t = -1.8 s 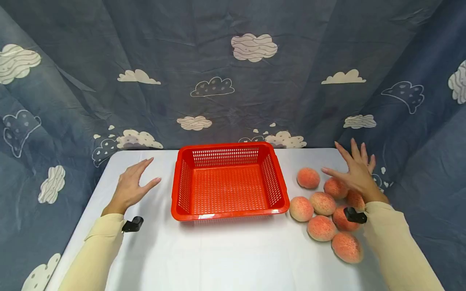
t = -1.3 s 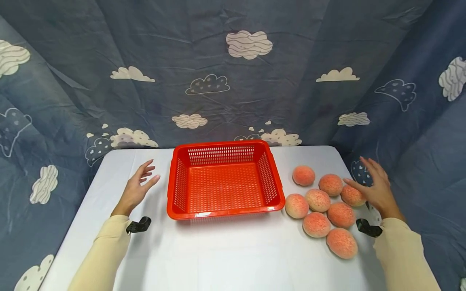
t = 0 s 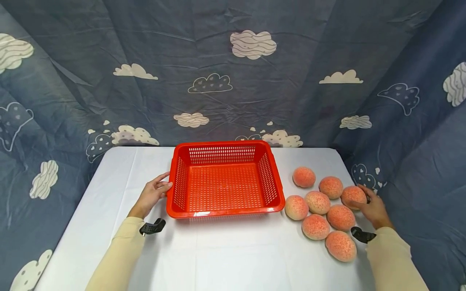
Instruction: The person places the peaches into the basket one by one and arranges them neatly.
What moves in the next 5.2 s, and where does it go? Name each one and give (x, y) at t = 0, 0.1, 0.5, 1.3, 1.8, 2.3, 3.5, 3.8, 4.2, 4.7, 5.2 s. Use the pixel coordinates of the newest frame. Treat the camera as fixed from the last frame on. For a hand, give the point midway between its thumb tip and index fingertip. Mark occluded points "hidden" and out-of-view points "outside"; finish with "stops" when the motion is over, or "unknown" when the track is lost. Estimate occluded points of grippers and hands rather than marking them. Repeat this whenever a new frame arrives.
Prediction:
pink-orange peach: (354, 197) (353, 197) (355, 197) (353, 180) (329, 165) (299, 153) (226, 151) (215, 155) (202, 163) (194, 167) (194, 168)
right hand: (359, 192) (358, 192) (360, 191) (358, 174) (335, 160) (306, 148) (232, 148) (220, 152) (207, 160) (199, 164) (201, 162)

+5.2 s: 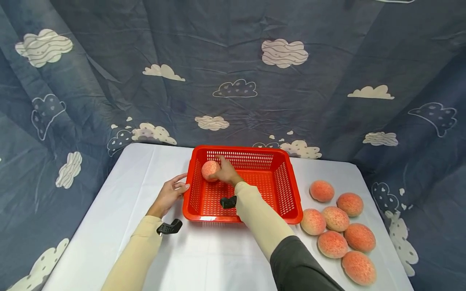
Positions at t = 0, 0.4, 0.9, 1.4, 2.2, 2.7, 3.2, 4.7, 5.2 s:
pink-orange peach: (349, 205) (349, 205) (349, 205) (349, 205) (349, 205) (349, 205) (352, 204) (342, 178) (321, 169)
right hand: (218, 165) (232, 159) (259, 157) (287, 158) (347, 172) (361, 185) (354, 196) (348, 173) (328, 164)

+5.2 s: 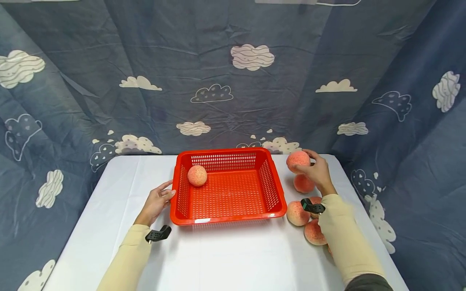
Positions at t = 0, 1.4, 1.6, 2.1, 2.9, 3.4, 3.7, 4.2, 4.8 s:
pink-orange peach: (299, 162) (239, 163) (233, 163) (222, 170) (216, 174) stops
right hand: (305, 157) (245, 159) (238, 160) (227, 166) (221, 169) (233, 164) (245, 161) (267, 159) (293, 161)

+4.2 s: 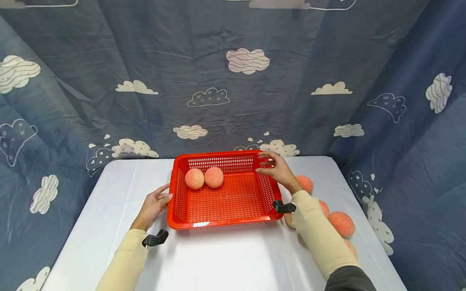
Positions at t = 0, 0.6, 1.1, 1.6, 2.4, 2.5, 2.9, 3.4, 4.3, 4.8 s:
pink-orange peach: (304, 184) (304, 184) (304, 184) (301, 185) (301, 184) (301, 182) (296, 176) (288, 166) (250, 162) (238, 167)
right hand: (264, 161) (290, 163) (305, 169) (305, 177) (303, 178) (304, 176) (299, 170) (292, 160) (254, 157) (242, 163)

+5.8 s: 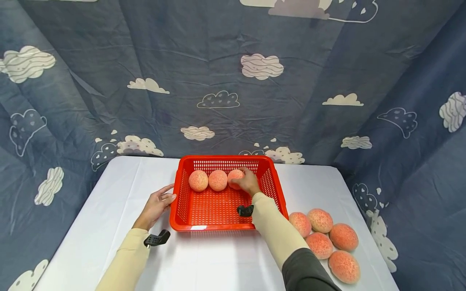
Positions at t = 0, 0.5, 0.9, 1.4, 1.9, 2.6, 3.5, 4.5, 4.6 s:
pink-orange peach: (344, 237) (344, 237) (344, 237) (344, 237) (344, 237) (344, 237) (345, 236) (349, 227) (349, 225)
right hand: (241, 174) (245, 174) (255, 177) (272, 181) (298, 184) (335, 203) (344, 226) (352, 219) (352, 217)

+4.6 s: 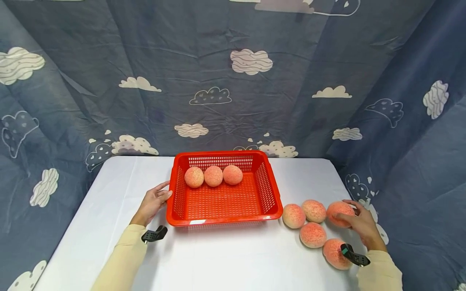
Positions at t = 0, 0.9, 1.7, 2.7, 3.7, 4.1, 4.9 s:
pink-orange peach: (340, 214) (311, 188) (269, 170) (215, 176) (194, 195) (192, 195) (193, 199)
right hand: (343, 207) (316, 181) (274, 166) (223, 173) (199, 192) (198, 193) (202, 190)

